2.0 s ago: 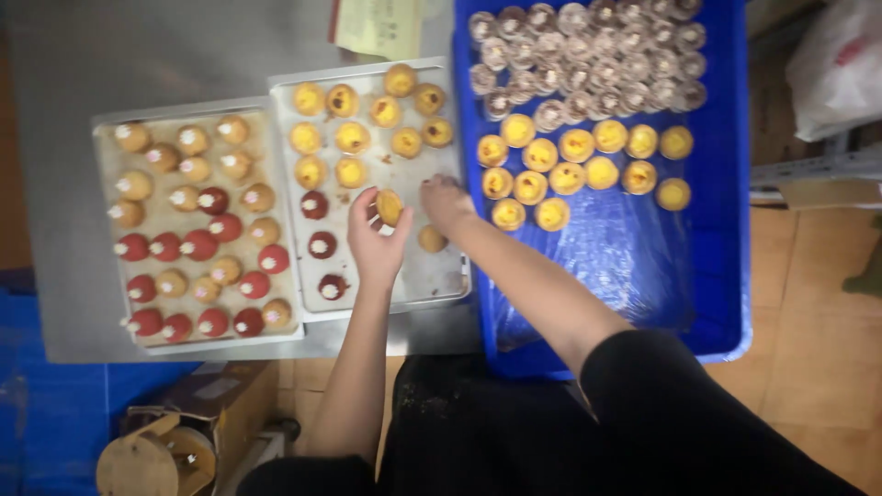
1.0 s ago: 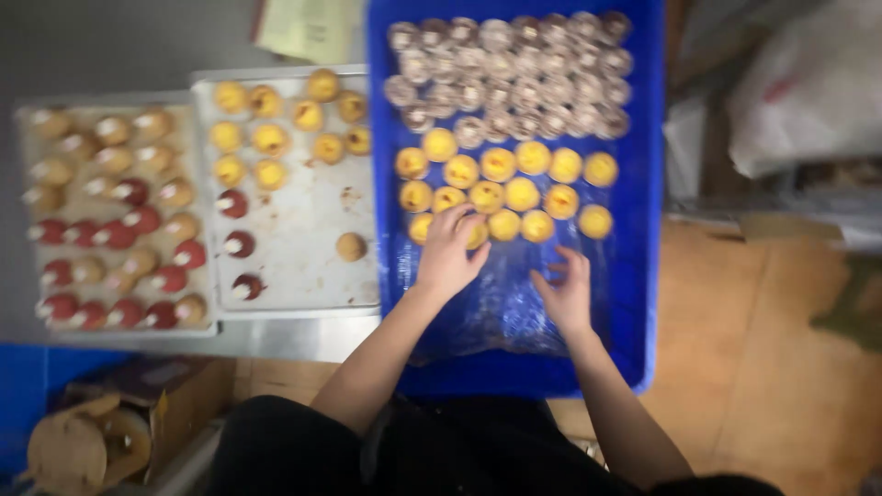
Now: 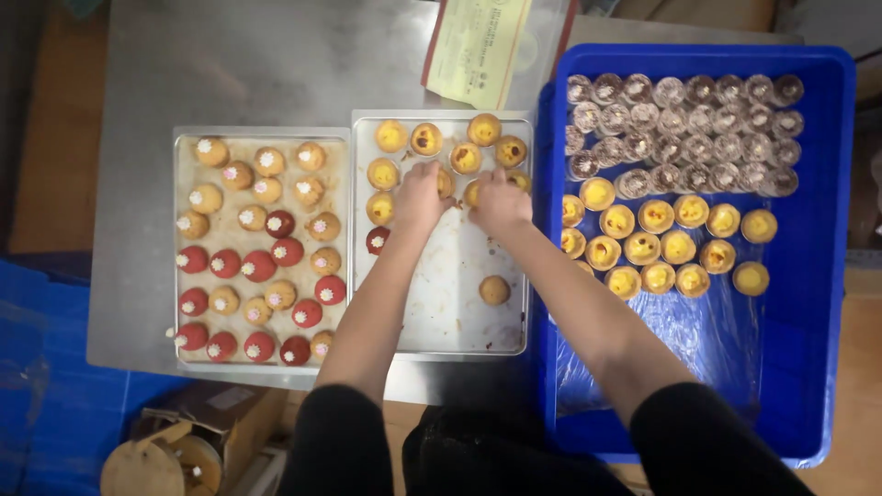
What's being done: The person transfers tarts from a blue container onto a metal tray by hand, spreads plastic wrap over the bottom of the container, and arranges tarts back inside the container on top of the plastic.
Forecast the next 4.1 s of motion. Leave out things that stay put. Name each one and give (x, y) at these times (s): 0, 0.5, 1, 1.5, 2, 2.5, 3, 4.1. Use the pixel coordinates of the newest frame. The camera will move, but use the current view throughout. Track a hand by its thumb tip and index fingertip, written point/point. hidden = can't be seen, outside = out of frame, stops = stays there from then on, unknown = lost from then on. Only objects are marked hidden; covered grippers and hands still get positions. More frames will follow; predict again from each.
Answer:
clear plastic wrap: (668, 344) (668, 344) (668, 344) (672, 373) (650, 359) stops
egg tart: (475, 194) (675, 355) (735, 314) (715, 297) stops
egg tart: (440, 182) (634, 342) (692, 329) (676, 305) stops
egg tart: hidden (723, 361) (710, 356) (701, 352) (627, 309) stops
egg tart: (406, 224) (406, 224) (406, 224) (406, 224) (406, 224) (421, 246) (441, 274) (580, 354)
egg tart: (518, 183) (518, 183) (518, 183) (518, 183) (518, 183) (518, 183) hidden (654, 327)
left hand: (453, 205)/(440, 166) (645, 368)/(652, 325) (698, 356)/(710, 319) (645, 365)/(631, 335) (648, 365)/(635, 343) (426, 224)/(422, 196) (447, 291)/(440, 249) (596, 374)/(591, 328)
right hand: (476, 213)/(487, 183) (663, 370)/(683, 340) (722, 328)/(756, 298) (699, 369)/(703, 351) (646, 354)/(648, 338) (492, 224)/(514, 193) (478, 176)/(510, 142) (644, 339)/(672, 312)

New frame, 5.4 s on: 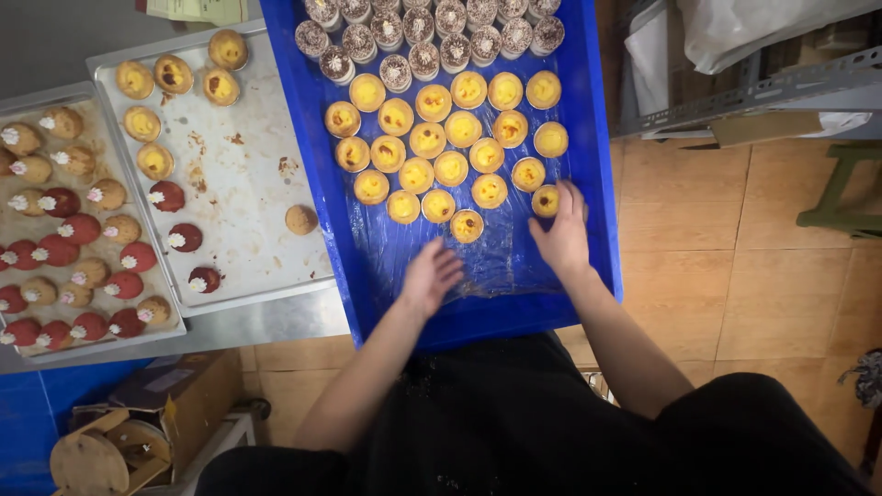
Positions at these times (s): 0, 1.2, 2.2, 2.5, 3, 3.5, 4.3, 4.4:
egg tart: (488, 192) (528, 182) (484, 184) stops
egg tart: (467, 226) (471, 197) (464, 178) (457, 183) stops
egg tart: (547, 201) (532, 189) stops
egg tart: (156, 161) (156, 161) (156, 161) (156, 161) (156, 161) (149, 154) (136, 137) (289, 217)
egg tart: (142, 124) (142, 124) (142, 124) (142, 124) (142, 124) (119, 108) (129, 117) (295, 202)
left hand: (434, 237)/(441, 240) (334, 275)/(348, 259) (267, 278)/(287, 266) (280, 281)/(300, 269) (209, 191)/(207, 176) (153, 138)/(80, 87) (154, 148)/(119, 100) (289, 225)/(278, 176)
right hand: (532, 221)/(559, 180) (478, 222)/(483, 196) (443, 213)/(454, 209) (429, 219)/(444, 187) (383, 228)/(399, 189) (285, 226)/(289, 182) (345, 243)/(355, 203) (376, 245)/(387, 206)

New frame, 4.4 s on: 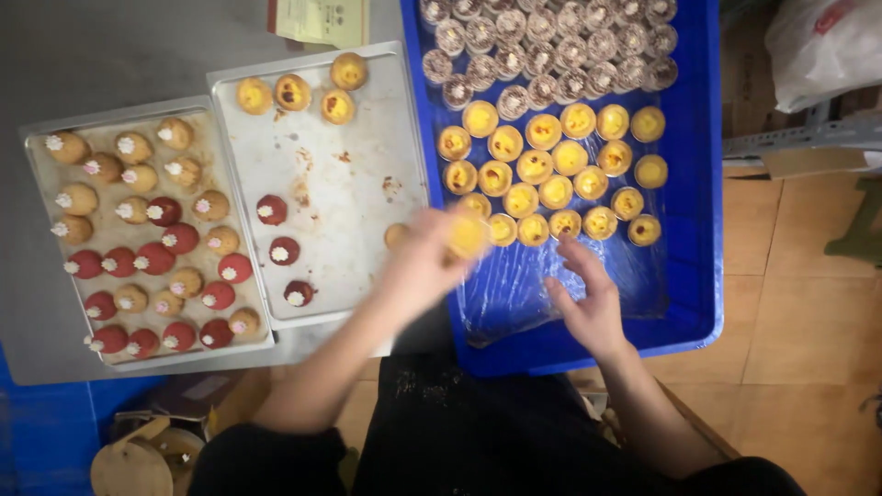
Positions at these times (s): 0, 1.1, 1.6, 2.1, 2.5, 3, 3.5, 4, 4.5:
egg tart: (455, 248) hidden (475, 239) stops
egg tart: (467, 234) (511, 256) (519, 250) stops
egg tart: (336, 106) (336, 106) (336, 106) hidden hidden hidden hidden (546, 248) (546, 254)
egg tart: (349, 70) (349, 70) (349, 70) (349, 70) (349, 68) (595, 269) (586, 248) (579, 245) (579, 245)
left hand: (467, 258)/(463, 210) (489, 260)/(487, 232) (434, 207)/(425, 175) (382, 89)/(332, 47) (371, 75)/(326, 44) (613, 292)/(611, 247) (593, 271)/(606, 238) (584, 281)/(590, 252) (309, 132)/(255, 106)
right hand: (547, 280)/(561, 242) (522, 312)/(515, 285) (526, 303)/(528, 284) (508, 324)/(512, 305) (536, 339)/(543, 320) (649, 317)/(648, 300) (706, 319)/(704, 302) (612, 299)/(613, 279) (581, 288)/(584, 270)

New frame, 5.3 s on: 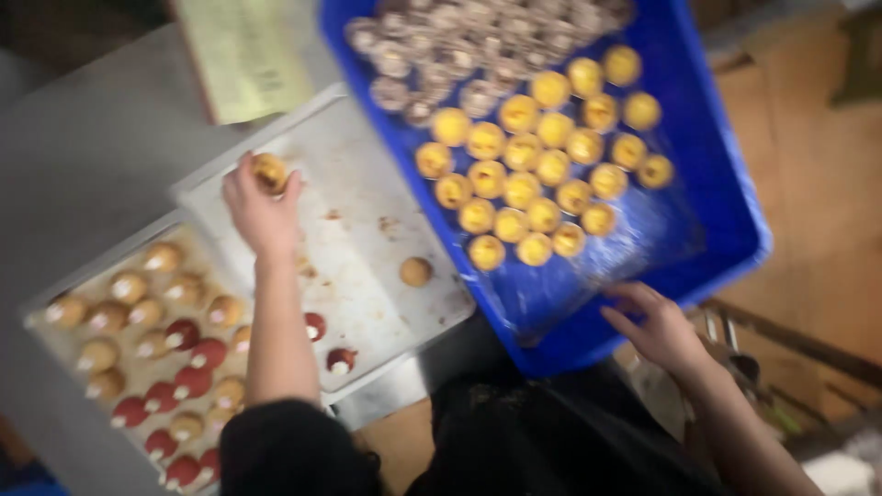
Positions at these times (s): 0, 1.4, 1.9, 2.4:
blue plastic container: (540, 145) (523, 159) (567, 162) (601, 181)
egg tart with dark spots: (269, 174) (637, 200) (644, 207) (644, 207)
left hand: (300, 175)/(253, 153) (696, 251)/(692, 231) (750, 242)/(737, 236) (811, 232)/(801, 248)
right hand: (608, 315)/(609, 291) (868, 231)/(862, 217) (853, 220)/(856, 213) (870, 138)/(867, 132)

